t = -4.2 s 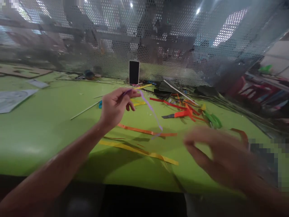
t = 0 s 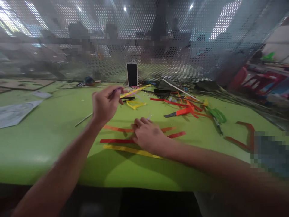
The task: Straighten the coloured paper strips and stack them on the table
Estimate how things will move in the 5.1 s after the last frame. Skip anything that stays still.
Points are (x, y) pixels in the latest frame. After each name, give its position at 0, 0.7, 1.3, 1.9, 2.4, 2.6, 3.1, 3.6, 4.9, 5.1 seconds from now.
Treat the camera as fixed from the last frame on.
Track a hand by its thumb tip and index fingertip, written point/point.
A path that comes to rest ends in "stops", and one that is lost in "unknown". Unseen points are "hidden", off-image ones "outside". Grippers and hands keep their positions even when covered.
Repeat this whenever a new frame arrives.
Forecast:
purple paper strip: (129, 93) (154, 104) (149, 100) (147, 106) (144, 107) (143, 109) (145, 110) (145, 109) (174, 105) (175, 104)
red paper strip: (131, 141) (145, 140) stops
orange paper strip: (130, 131) (144, 131) stops
left hand: (121, 88)/(124, 88) (134, 98)/(139, 96) (146, 108)/(149, 99) (147, 109)/(144, 112) (141, 109)/(140, 116) (141, 110)/(139, 117) (142, 112)/(140, 118) (141, 112)/(140, 117) stops
right hand: (131, 134)/(134, 129) (160, 94)/(156, 99) (154, 99)/(149, 102) (147, 107)/(148, 105) (146, 109)/(149, 112) (146, 111)/(147, 115) (147, 111)/(149, 113) (147, 109)/(149, 112) (148, 113)/(148, 115) (148, 112)/(148, 113)

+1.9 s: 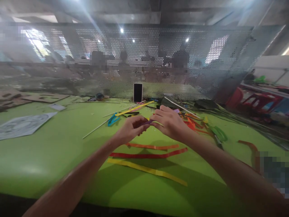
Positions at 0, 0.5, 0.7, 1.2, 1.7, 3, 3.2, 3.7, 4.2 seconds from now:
purple paper strip: (150, 122) (148, 123) (147, 125) (149, 126) (148, 125) (175, 121) (175, 121) (183, 127) (152, 109)
left hand: (151, 125)/(147, 127) (145, 124)/(144, 131) (144, 126)/(143, 132) (146, 128)/(144, 133) (145, 127)/(144, 132) (145, 128)/(144, 132) (144, 127)/(145, 131) (144, 127)/(143, 132) (134, 113)/(138, 111)
right hand: (150, 123)/(152, 121) (150, 124)/(152, 128) (149, 127)/(150, 130) (151, 127)/(152, 128) (150, 125)/(152, 128) (151, 129)/(151, 130) (151, 127)/(151, 128) (155, 129)/(151, 130) (169, 114)/(166, 114)

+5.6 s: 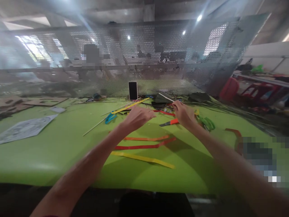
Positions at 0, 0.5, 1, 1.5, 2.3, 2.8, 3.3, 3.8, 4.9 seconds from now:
purple paper strip: (163, 108) (161, 109) (155, 106) (156, 112) (159, 114) (157, 115) (157, 117) (157, 116) (155, 111)
left hand: (156, 116)/(148, 118) (153, 118)/(145, 122) (149, 112)/(149, 104) (151, 117)/(156, 114) (153, 120)/(158, 115) (154, 120)/(156, 117) (158, 122)/(155, 125) (155, 121)/(156, 122) (147, 114)/(152, 111)
right hand: (174, 105)/(172, 106) (174, 103)/(175, 107) (165, 110)/(165, 114) (163, 114)/(160, 115) (163, 115)/(160, 116) (162, 117)/(160, 119) (162, 118)/(160, 119) (162, 118)/(161, 121) (165, 114)/(161, 115)

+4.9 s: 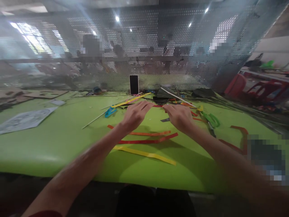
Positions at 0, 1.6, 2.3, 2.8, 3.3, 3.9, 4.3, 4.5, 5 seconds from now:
purple paper strip: (157, 106) (144, 124) (144, 125) stops
thin red paper strip: (157, 106) (157, 106) (157, 106) (157, 106) (157, 106) (155, 98) (153, 100) (154, 100) (155, 106)
left hand: (149, 108)/(154, 105) (125, 123)/(126, 123) (126, 121)/(128, 122) (124, 113)/(125, 116) (118, 101)/(118, 104) (119, 105)/(118, 106) (121, 107)/(119, 108) stops
right hand: (168, 109)/(163, 110) (163, 124)/(161, 125) (164, 128)/(163, 125) (165, 122)/(164, 121) (182, 106)/(180, 106) (180, 103)/(177, 103) (176, 103)/(173, 101) (175, 104)/(173, 102) (174, 107)/(171, 106)

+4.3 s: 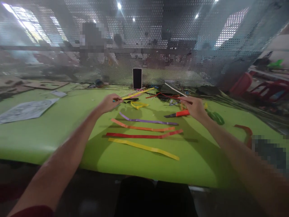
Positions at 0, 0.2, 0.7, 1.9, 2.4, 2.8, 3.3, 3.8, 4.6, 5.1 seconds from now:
thin red paper strip: (163, 95) (163, 94) (162, 101) (163, 107) stops
black paper strip: (131, 99) (131, 99) (131, 99) (130, 100) (109, 76) (137, 86) (149, 101) (153, 104) (149, 103) (152, 103)
left hand: (124, 101)/(122, 102) (124, 101)/(122, 102) (124, 101)/(122, 103) (121, 104)/(121, 104) (110, 88)/(109, 88) (129, 96)/(129, 97) (142, 112)/(147, 112) (142, 107)/(143, 106) (133, 97)/(129, 91) (136, 105)/(137, 102)
right hand: (181, 100)/(178, 98) (180, 101)/(177, 99) (178, 104)/(175, 102) (181, 105)/(177, 99) (180, 104)/(176, 100) (177, 103)/(172, 98) (164, 112)/(157, 101) (167, 110)/(169, 111) (173, 105)/(164, 101) (172, 101)/(171, 101)

